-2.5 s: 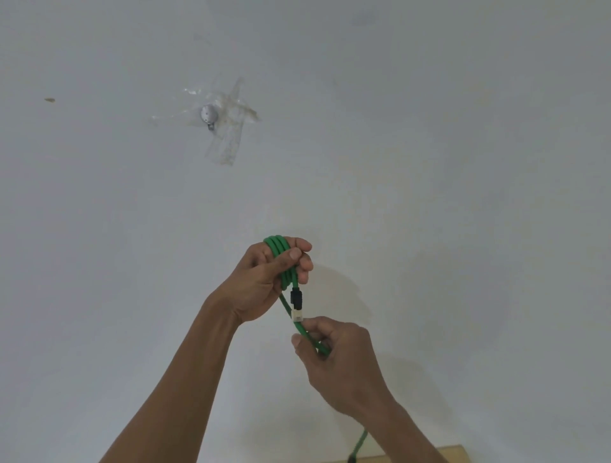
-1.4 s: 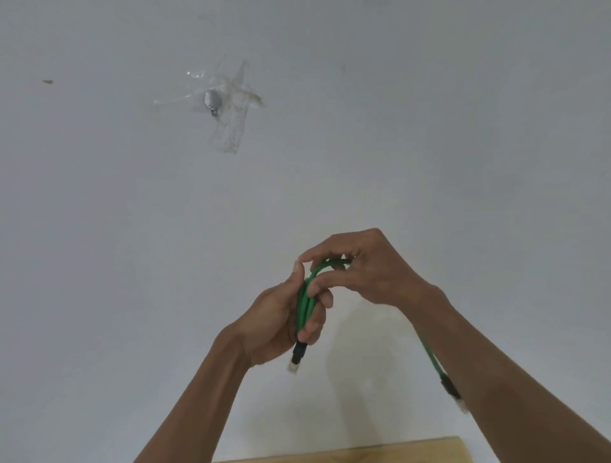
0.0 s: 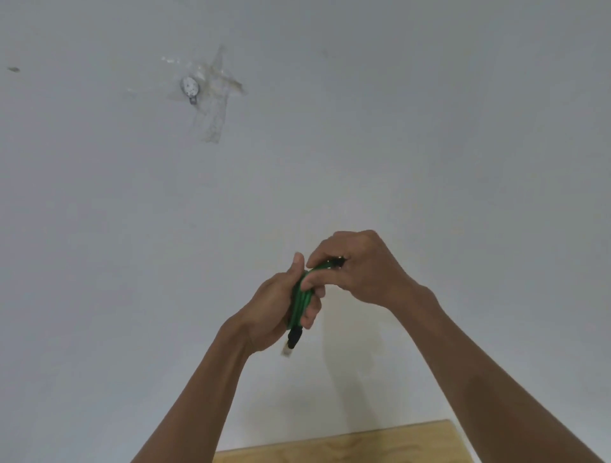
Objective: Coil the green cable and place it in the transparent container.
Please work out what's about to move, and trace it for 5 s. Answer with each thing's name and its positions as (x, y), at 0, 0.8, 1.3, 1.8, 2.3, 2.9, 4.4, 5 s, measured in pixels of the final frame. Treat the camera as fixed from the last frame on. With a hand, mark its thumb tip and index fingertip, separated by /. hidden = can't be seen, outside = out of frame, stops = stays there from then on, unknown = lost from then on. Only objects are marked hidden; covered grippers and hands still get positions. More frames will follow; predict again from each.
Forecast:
green cable: (301, 301) (302, 284) (300, 293) (284, 281) (286, 288) (304, 284) (271, 330) (275, 424)
left hand: (302, 251)/(320, 299) (302, 235)/(309, 295) (273, 250)/(291, 293) (266, 254)/(271, 286) (265, 264)/(275, 294) (286, 258)/(292, 298) (252, 309)/(271, 327) (248, 385)/(280, 387)
right hand: (300, 277)/(313, 266) (298, 257)/(308, 262) (302, 264)/(303, 269) (284, 289)/(298, 282) (279, 294)/(285, 282) (298, 282)/(309, 278) (273, 324)/(279, 304) (282, 400)/(290, 382)

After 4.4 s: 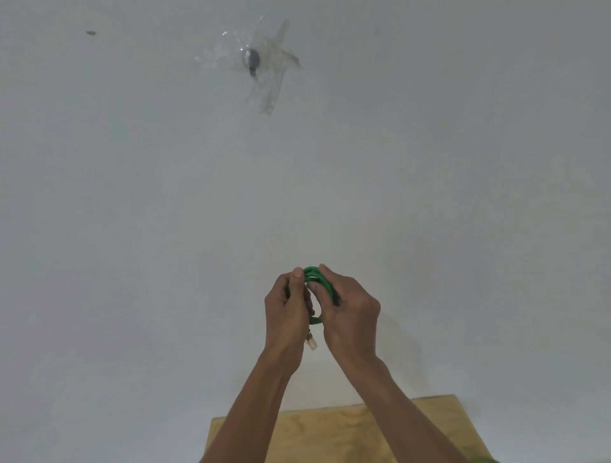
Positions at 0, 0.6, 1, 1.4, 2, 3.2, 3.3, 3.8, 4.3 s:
green cable: (315, 287) (318, 371) outside outside outside outside stops
green cable: hidden outside outside outside outside outside outside (382, 440) (330, 335)
left hand: (297, 269)/(312, 287) (291, 337)/(318, 342) (274, 440)/(266, 425) outside outside (384, 461)/(380, 457) outside (381, 436)/(378, 443) (312, 344)/(310, 367)
right hand: (316, 284)/(321, 266) (321, 352)/(328, 338) (346, 447)/(353, 430) outside outside outside/(409, 462) outside (419, 436)/(400, 422) (368, 337)/(362, 315)

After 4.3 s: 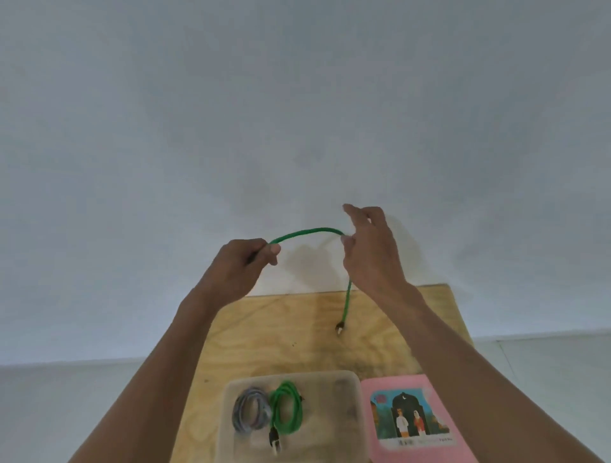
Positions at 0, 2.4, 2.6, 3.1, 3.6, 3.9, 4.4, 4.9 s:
green cable: (307, 231) (265, 103) (262, 84) (226, 17) (240, 33) (269, 107) (312, 90) outside
left hand: (277, 244)/(275, 268) (241, 33)/(265, 6) (233, 0)/outside outside (256, 23)/(284, 24) (262, 55)/(280, 110) (343, 12)/(379, 65) outside
right hand: (350, 235)/(345, 208) (184, 117)/(178, 117) (246, 141)/(238, 159) (246, 130)/(253, 148) (255, 107)/(277, 126) (279, 86)/(270, 54) outside (294, 82)/(274, 91)

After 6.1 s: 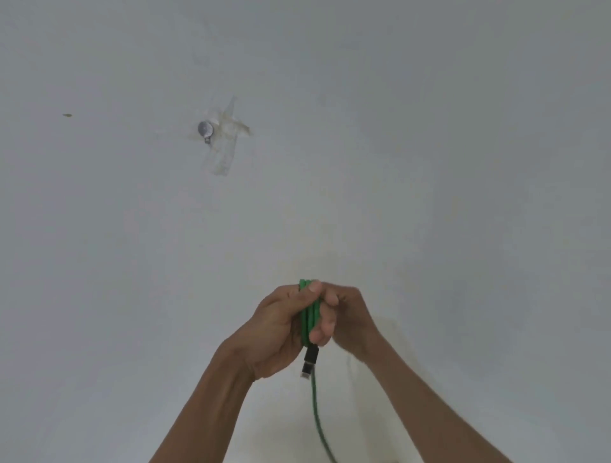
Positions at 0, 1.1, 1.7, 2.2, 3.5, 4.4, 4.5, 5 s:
green cable: (309, 313) (282, 292) (319, 316) (294, 275) (301, 339) (315, 328) (302, 329) (290, 329)
left hand: (321, 283)/(339, 306) (302, 282)/(309, 299) (338, 297)/(351, 310) (311, 264)/(318, 267) (298, 284)/(324, 342) (294, 284)/(307, 326) (276, 284)/(285, 331) (262, 291)/(271, 331)
right hand: (310, 299)/(304, 306) (296, 313)/(292, 303) (316, 301)/(313, 304) (299, 357)/(287, 346) (312, 312)/(317, 319) (302, 302)/(312, 306) (304, 303)/(299, 306) (293, 326)/(297, 316)

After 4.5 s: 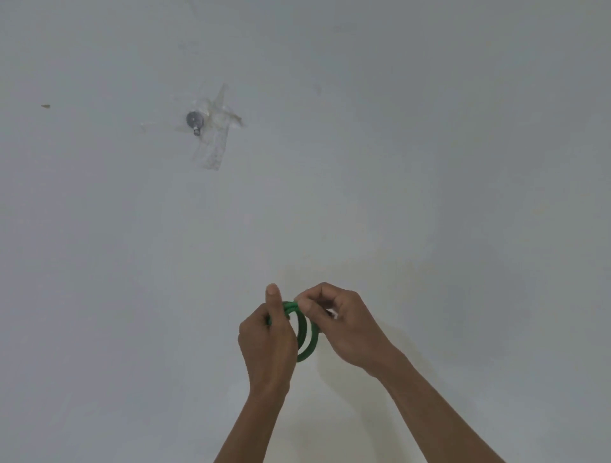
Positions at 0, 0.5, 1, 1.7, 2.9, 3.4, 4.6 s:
green cable: (300, 330) (287, 331) (297, 338) (306, 340) (289, 381) outside outside
left hand: (272, 284)/(281, 333) (258, 290)/(267, 332) (277, 298)/(286, 329) (297, 297)/(308, 318) (259, 340)/(286, 354) (257, 418)/(275, 431) outside
right hand: (301, 303)/(296, 306) (289, 327)/(294, 317) (286, 336)/(293, 320) (301, 325)/(303, 318) (291, 365)/(293, 351) (283, 447)/(290, 434) outside

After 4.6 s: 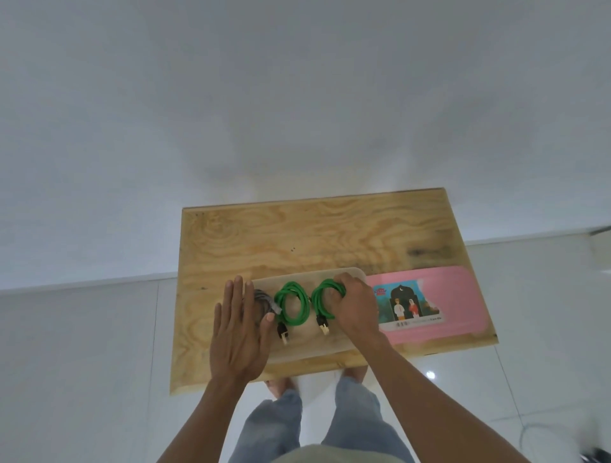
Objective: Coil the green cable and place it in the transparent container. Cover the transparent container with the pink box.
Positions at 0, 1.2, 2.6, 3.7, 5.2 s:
pink lid with picture sticker: (427, 305) (427, 305) (450, 254) (303, 317) (298, 307)
left hand: (265, 313)/(246, 284) (416, 257)/(390, 234) (445, 255)/(390, 222) (294, 322)/(240, 297) (290, 306)/(251, 277)
right hand: (335, 292)/(335, 281) (466, 254)/(467, 238) (481, 252)/(501, 233) (338, 316)/(363, 283) (327, 293)/(345, 264)

